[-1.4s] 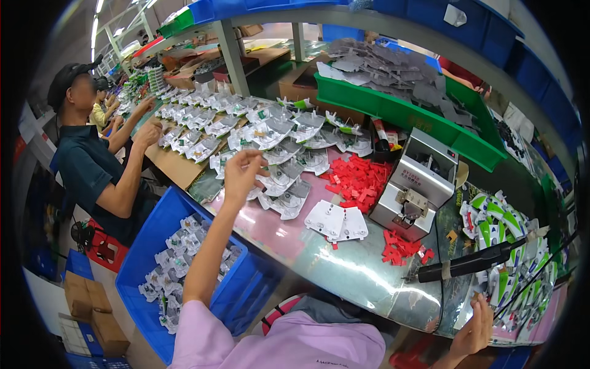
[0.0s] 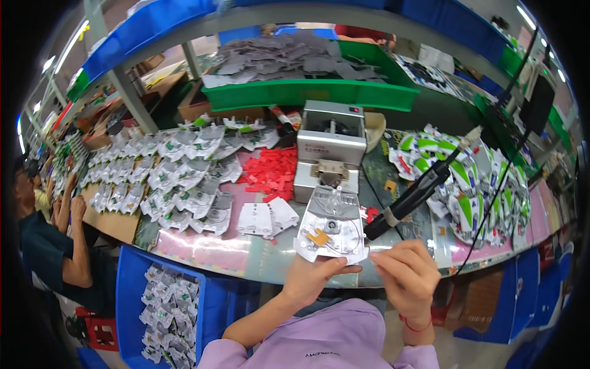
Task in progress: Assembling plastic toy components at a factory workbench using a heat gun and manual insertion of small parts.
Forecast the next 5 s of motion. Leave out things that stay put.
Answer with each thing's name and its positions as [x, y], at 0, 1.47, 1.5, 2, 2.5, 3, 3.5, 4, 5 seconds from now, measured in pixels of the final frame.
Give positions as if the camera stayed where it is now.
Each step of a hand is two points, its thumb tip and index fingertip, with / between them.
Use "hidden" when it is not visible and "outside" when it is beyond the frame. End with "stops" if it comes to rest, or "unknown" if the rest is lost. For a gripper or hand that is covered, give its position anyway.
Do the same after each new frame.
white and green toy shell with orange circuit board: [332, 226] [306, 242] [300, 241] [295, 240] [291, 239] [300, 244] [306, 247] [312, 250] [312, 254]
small red plastic lever: [372, 214] [372, 214] [372, 214] [372, 214] [369, 222] [366, 246] [365, 241] [330, 256] [323, 255]
left hand: [345, 262]/[342, 232] [313, 271]/[311, 248] [305, 266]/[304, 243] unknown
right hand: [380, 270]/[376, 255] [344, 295]/[341, 286] [347, 288]/[344, 278] [400, 221]/[401, 211] [375, 221]/[372, 216] [375, 258]/[374, 251] [369, 256]/[369, 249] [345, 273]/[338, 263] [336, 281]/[333, 264]

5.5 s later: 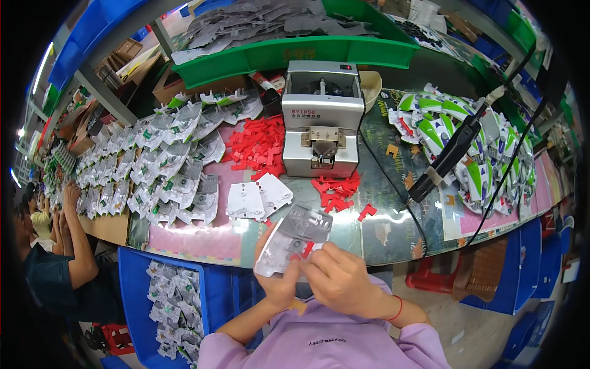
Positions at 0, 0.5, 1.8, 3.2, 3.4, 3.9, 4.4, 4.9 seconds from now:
white and green toy shell with orange circuit board: [293, 240] [308, 285] [315, 292] [322, 294] [324, 293] [319, 291] [314, 284] [309, 283]
small red plastic lever: [305, 251] [303, 293] [309, 302] [315, 303] [317, 303] [313, 301] [308, 296] [304, 297]
small red plastic lever: hidden hidden [274, 187] [320, 282] [323, 282] [317, 282] [311, 275] [307, 275]
left hand: [295, 260]/[276, 234] [293, 291]/[298, 266] [300, 299]/[311, 278] [309, 297]/[325, 273] [312, 293]/[325, 266] [306, 292]/[319, 264] [299, 289]/[311, 269] [297, 291]/[309, 267]
right hand: [316, 274]/[306, 263] [337, 212]/[333, 208] [290, 203]/[278, 189] [322, 277]/[316, 274] [321, 280]/[319, 275] [317, 279]/[310, 275] [257, 196]/[249, 183] [247, 184]/[254, 177]

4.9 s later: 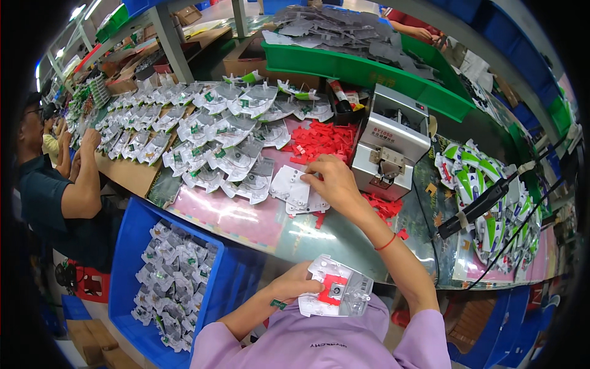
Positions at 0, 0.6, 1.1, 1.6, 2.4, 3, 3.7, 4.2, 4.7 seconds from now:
white and green toy shell with orange circuit board: [336, 288] [345, 274] [362, 269] [370, 274] [387, 278] [389, 279] [385, 279] [376, 278] [374, 272]
small red plastic lever: [328, 299] [338, 284] [357, 278] [365, 283] [385, 291] [387, 291] [379, 291] hidden hidden
small red plastic lever: [336, 280] [343, 262] [363, 258] [371, 264] [390, 265] [392, 266] [385, 267] hidden hidden
white plastic cover plate: [290, 186] [380, 212] [392, 270] [396, 276] [412, 278] [413, 280] [403, 281] [393, 276] [388, 270]
left hand: [324, 292]/[338, 273] [329, 275]/[341, 253] [357, 271]/[366, 255] [365, 275]/[374, 260] [383, 277]/[393, 259] [385, 278]/[395, 256] [381, 279]/[393, 262] [367, 282]/[379, 259] [364, 275]/[375, 252]
right hand: [305, 180]/[311, 176] [399, 210]/[398, 204] [412, 261]/[414, 257] [414, 267]/[417, 263] [423, 282]/[426, 274] [421, 287]/[427, 278] [413, 293]/[418, 278] [377, 308]/[394, 254] [372, 298]/[391, 251]

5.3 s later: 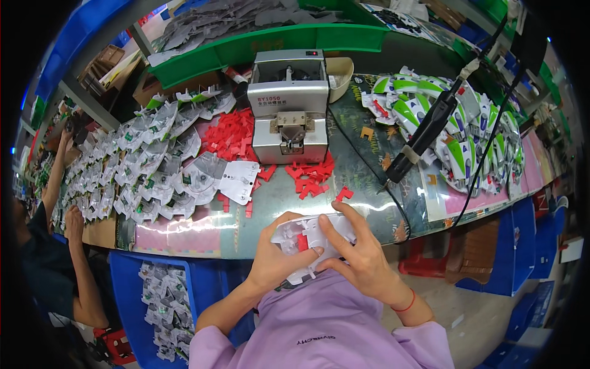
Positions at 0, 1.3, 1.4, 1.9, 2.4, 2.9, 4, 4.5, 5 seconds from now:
white and green toy shell with orange circuit board: [312, 245] [306, 232] [305, 232] [291, 230] [276, 216] [271, 210] [276, 211] [289, 215] [291, 214]
white plastic cover plate: [327, 238] [321, 227] [319, 226] [305, 224] [288, 209] [281, 200] [290, 203] [302, 209] [303, 207]
black hanging electric screwdriver: [422, 137] [422, 137] [422, 137] [411, 124] [373, 63] [329, 61] [349, 141] [338, 73] [319, 93]
left hand: [320, 253]/[312, 229] [311, 239]/[301, 219] [310, 239]/[301, 216] [293, 236]/[290, 213] [280, 221]/[274, 201] [275, 211]/[269, 199] [283, 216]/[276, 195] [292, 216]/[289, 199] [297, 217]/[298, 201]
right hand: [323, 268]/[320, 221] [393, 210]/[386, 204] [421, 187]/[426, 169] [391, 144]/[406, 125] [306, 111]/[305, 75] [279, 114]/[286, 111] [283, 220]/[294, 202] [282, 120]/[290, 113] [278, 171]/[286, 166]

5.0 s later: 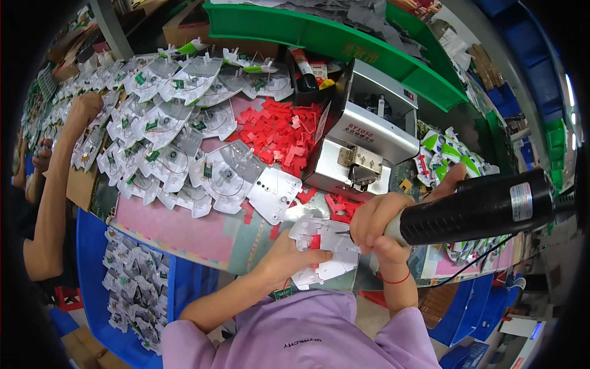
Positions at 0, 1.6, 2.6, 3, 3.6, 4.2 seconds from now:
white and green toy shell with orange circuit board: [323, 249] [313, 238] [323, 249] [335, 267] [369, 306] [475, 275]
white plastic cover plate: [337, 247] [327, 233] [338, 241] [352, 264] [372, 311] [469, 282]
black hanging electric screwdriver: [464, 212] [465, 230] [459, 261] [442, 222] stops
left hand: [330, 257]/[331, 236] [320, 241]/[314, 221] [329, 254]/[323, 231] [340, 282]/[344, 237] [360, 318]/[391, 300] [355, 315]/[371, 286]
right hand: [372, 245]/[374, 234] [385, 261]/[386, 243] [405, 275]/[401, 267] [422, 228]/[425, 215] [390, 306]/[384, 299] [470, 292]/[470, 280]

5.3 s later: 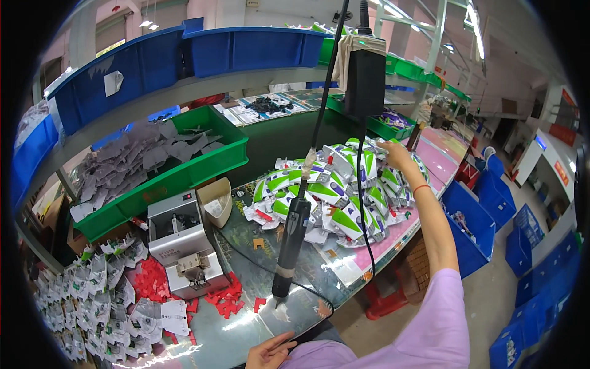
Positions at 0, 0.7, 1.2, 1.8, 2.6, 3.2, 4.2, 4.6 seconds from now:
white and green toy shell with green circuit board: [146, 320] [146, 320] [146, 320] [193, 334] [249, 342] [231, 339] [218, 339] [205, 342]
left hand: [290, 354]/[288, 337] [197, 353]/[200, 345] [160, 346]/[157, 339] outside/[197, 366] [271, 368]/[262, 343] [271, 358]/[248, 344] [238, 355]/[226, 341] [223, 359]/[212, 340]
right hand: [388, 158]/[377, 145] [312, 289]/[302, 289] [293, 308]/[277, 308] [256, 321]/[240, 295] [258, 322]/[238, 305] [246, 366]/[240, 358] [267, 366]/[262, 364] [272, 307]/[256, 299]

